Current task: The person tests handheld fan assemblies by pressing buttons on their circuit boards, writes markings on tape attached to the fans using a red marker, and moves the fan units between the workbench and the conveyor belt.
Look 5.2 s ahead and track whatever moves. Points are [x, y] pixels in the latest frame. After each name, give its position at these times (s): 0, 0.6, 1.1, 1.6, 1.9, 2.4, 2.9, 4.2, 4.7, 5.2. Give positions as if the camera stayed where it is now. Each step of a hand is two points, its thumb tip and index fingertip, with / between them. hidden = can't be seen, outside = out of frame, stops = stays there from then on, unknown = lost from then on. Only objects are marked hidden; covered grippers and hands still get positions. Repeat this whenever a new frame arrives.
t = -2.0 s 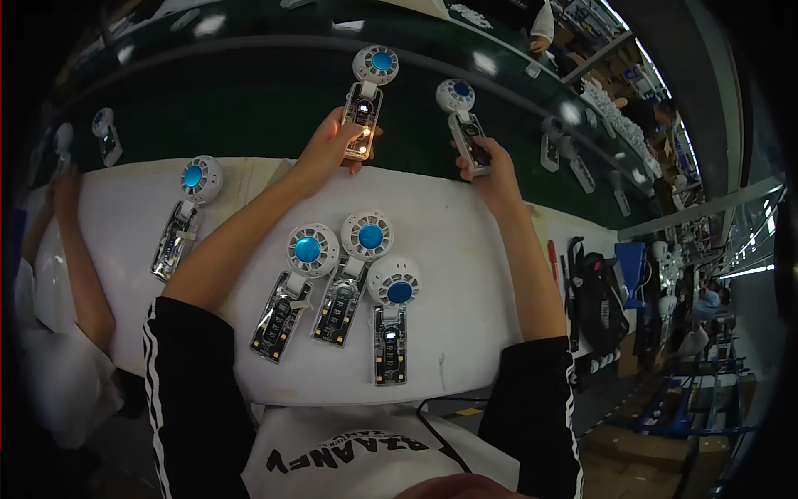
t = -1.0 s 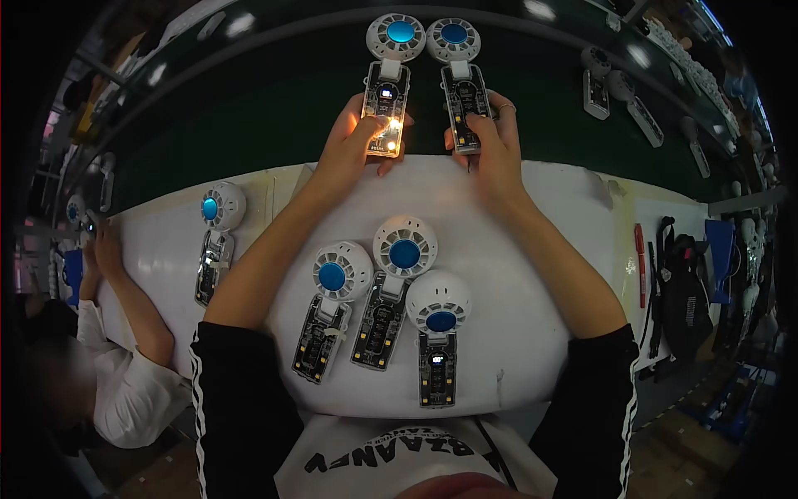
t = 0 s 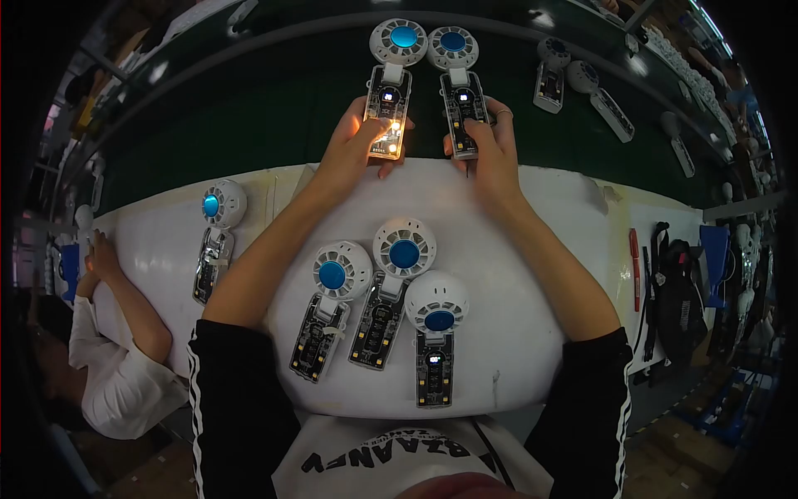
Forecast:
white handheld fan with blue hub: [390, 91] [398, 91] [405, 91] [398, 89] [338, 97] [178, 139] [302, 100] [93, 234] stops
white handheld fan with blue hub: [460, 92] [460, 90] [465, 86] [459, 87] [490, 71] [732, 172] [544, 87] hidden [227, 114] [227, 114]
white handheld fan with blue hub: [550, 75] [550, 75] [550, 75] [550, 75] [550, 75] [550, 75] [550, 75] [381, 89] [391, 100] [389, 101]
white handheld fan with blue hub: [601, 101] [601, 101] [601, 101] [601, 101] [601, 101] [601, 101] [601, 101] [443, 116] [459, 110] [459, 112]
left hand: [384, 117]/[389, 106] [392, 120]/[398, 105] [404, 126]/[403, 103] [399, 126]/[394, 102] [376, 102]/[372, 80] [141, 120]/[139, 106] [335, 80]/[289, 54] [361, 125]/[376, 111] [373, 146]/[388, 118] [376, 141]/[384, 117]
right hand: [468, 120]/[475, 103] [474, 122]/[480, 105] [484, 129]/[492, 102] [479, 136]/[488, 101] [506, 121]/[501, 77] unknown

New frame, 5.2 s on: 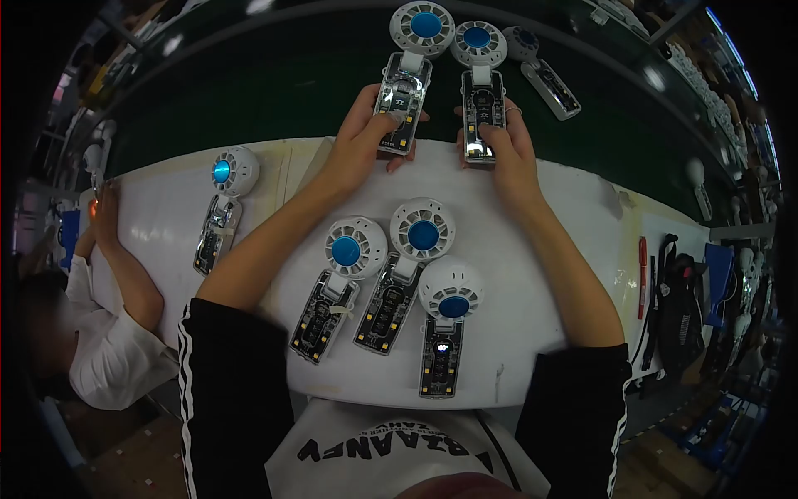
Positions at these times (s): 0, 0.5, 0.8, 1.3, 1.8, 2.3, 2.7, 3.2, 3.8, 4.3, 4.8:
white handheld fan with blue hub: [408, 79] [411, 80] [412, 81] [410, 81] [409, 78] [415, 79] [411, 69] hidden [369, 83] [271, 80] [271, 80]
white handheld fan with blue hub: [481, 91] [483, 92] [482, 92] [481, 93] [482, 92] [485, 92] [509, 79] hidden [454, 93] [373, 90] [373, 90]
white handheld fan with blue hub: [544, 74] [544, 74] [544, 74] [544, 74] [544, 74] [544, 74] [544, 74] [544, 74] [544, 74] [209, 100] [224, 29]
white handheld fan with blue hub: [698, 188] [698, 188] [698, 188] [698, 188] [698, 188] [698, 188] [698, 188] [698, 188] [698, 188] [598, 142] [535, 102]
right hand: [485, 128]/[484, 94] [484, 128]/[483, 95] [485, 128]/[483, 94] [483, 128]/[484, 93] [484, 127]/[483, 95] [484, 133]/[486, 94] [499, 132]/[502, 87] [680, 138]/[683, 129] [492, 69]/[535, 39] [595, 150]/[613, 139] [549, 100]/[531, 101]

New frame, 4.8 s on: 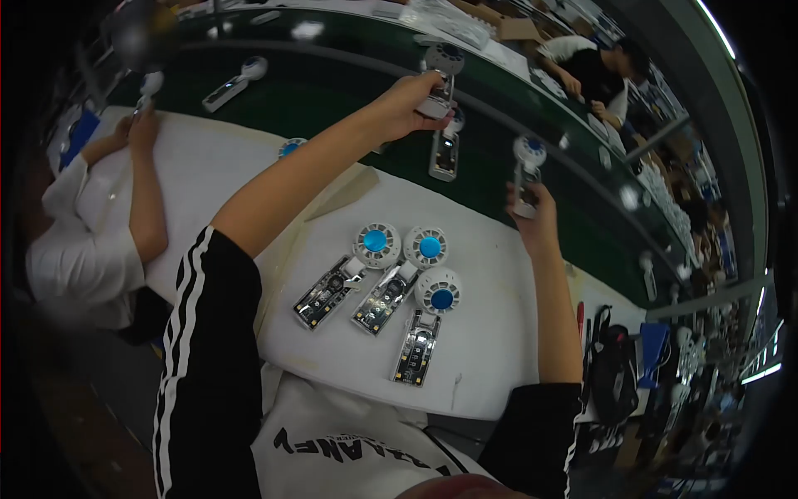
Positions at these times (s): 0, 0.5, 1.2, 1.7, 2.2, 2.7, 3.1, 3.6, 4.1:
white handheld fan with blue hub: [439, 81] [466, 149] [469, 156] [469, 156] [470, 155] [471, 156] [473, 155] [471, 154] [462, 162]
white handheld fan with blue hub: [526, 175] [508, 167] [507, 171] [506, 171] [505, 172] [504, 173] [504, 174] [502, 173] [497, 179]
left hand: [442, 86]/[447, 98] [450, 167]/[455, 165] [449, 174]/[459, 169] stops
right hand: [531, 183]/[519, 183] [493, 193]/[491, 183] stops

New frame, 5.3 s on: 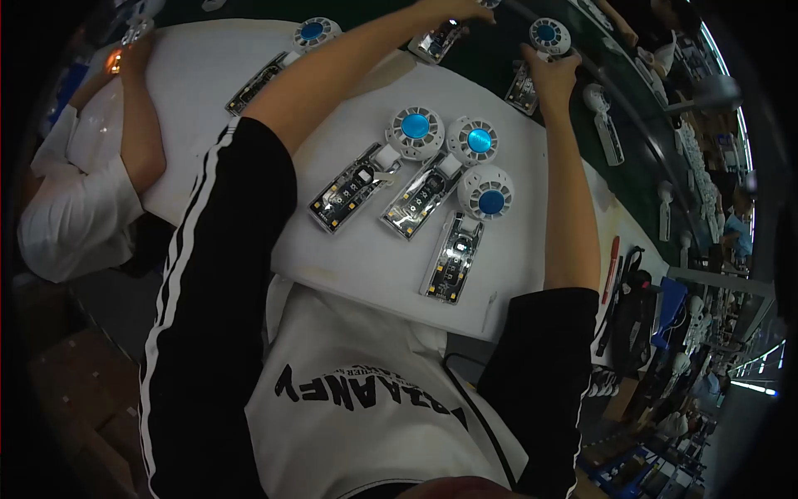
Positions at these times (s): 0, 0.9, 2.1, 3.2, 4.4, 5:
white handheld fan with blue hub: [446, 31] outside outside hidden hidden hidden
white handheld fan with blue hub: [535, 67] outside stops
white handheld fan with blue hub: [603, 122] [563, 83] [506, 36] [506, 44] [498, 44] [505, 47]
white handheld fan with blue hub: [665, 210] [665, 210] [637, 163] [559, 77] [533, 69] [544, 75]
left hand: outside [496, 17]/[500, 16] [495, 51]/[495, 52] [491, 60]/[496, 59] stops
right hand: [528, 46]/[561, 45] [560, 99]/[590, 95] [637, 168]/[656, 181] [545, 101]/[540, 89] [537, 97]/[532, 82] [538, 98]/[537, 84]

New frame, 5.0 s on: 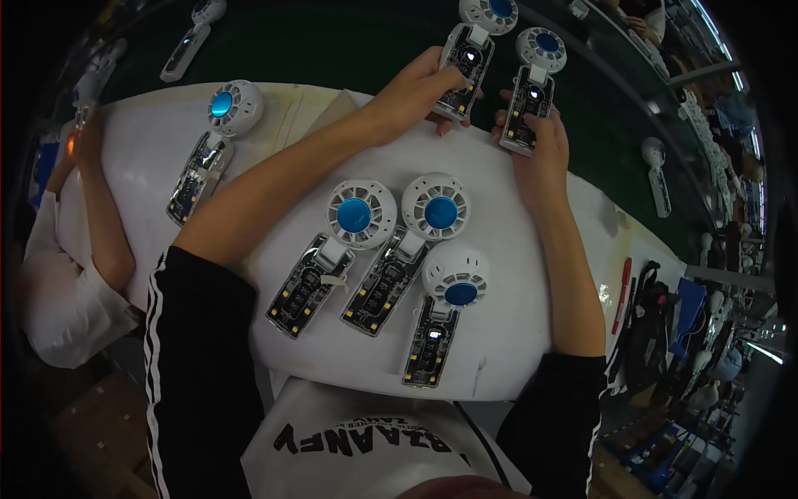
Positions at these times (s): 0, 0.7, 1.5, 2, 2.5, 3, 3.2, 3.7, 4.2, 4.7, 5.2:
white handheld fan with blue hub: [471, 52] [485, 54] [452, 30] hidden [339, 65] [303, 56] stops
white handheld fan with blue hub: [531, 90] [553, 97] [489, 74] hidden [414, 81] [348, 47] stops
white handheld fan with blue hub: [656, 175] [656, 175] [656, 175] [656, 175] [656, 175] [549, 104] [520, 94] [504, 102] [502, 127] [542, 119] [552, 107]
right hand: [527, 114]/[525, 92] [533, 120]/[531, 92] [535, 122]/[535, 84] [666, 75]/[657, 78] [501, 62]/[547, 45] [549, 111]/[571, 127] [536, 84]/[531, 101] [530, 114]/[515, 97] [515, 103]/[495, 89] [529, 110]/[520, 98] [534, 119]/[533, 95]

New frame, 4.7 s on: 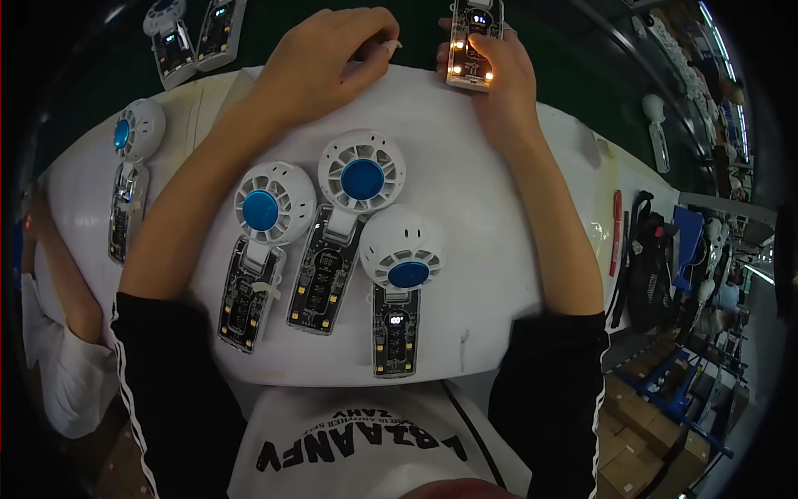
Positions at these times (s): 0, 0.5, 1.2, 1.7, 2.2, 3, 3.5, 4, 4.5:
white handheld fan with blue hub: [476, 27] [487, 17] [489, 15] [489, 12] [488, 12] [485, 11] [484, 11] [484, 10] outside
left hand: [386, 57]/[392, 41] [387, 50]/[394, 35] [393, 42]/[404, 30] [379, 43]/[390, 40] [378, 45]/[384, 44] [379, 43]/[388, 42] [377, 43]/[388, 41] [389, 36]/[395, 23] outside
right hand: [469, 30]/[456, 20] [479, 41]/[474, 16] [483, 44]/[476, 20] [481, 45]/[480, 16] [478, 44]/[478, 15] [479, 45]/[476, 18] [477, 45]/[474, 19] [480, 49]/[474, 15] [402, 79]/outside

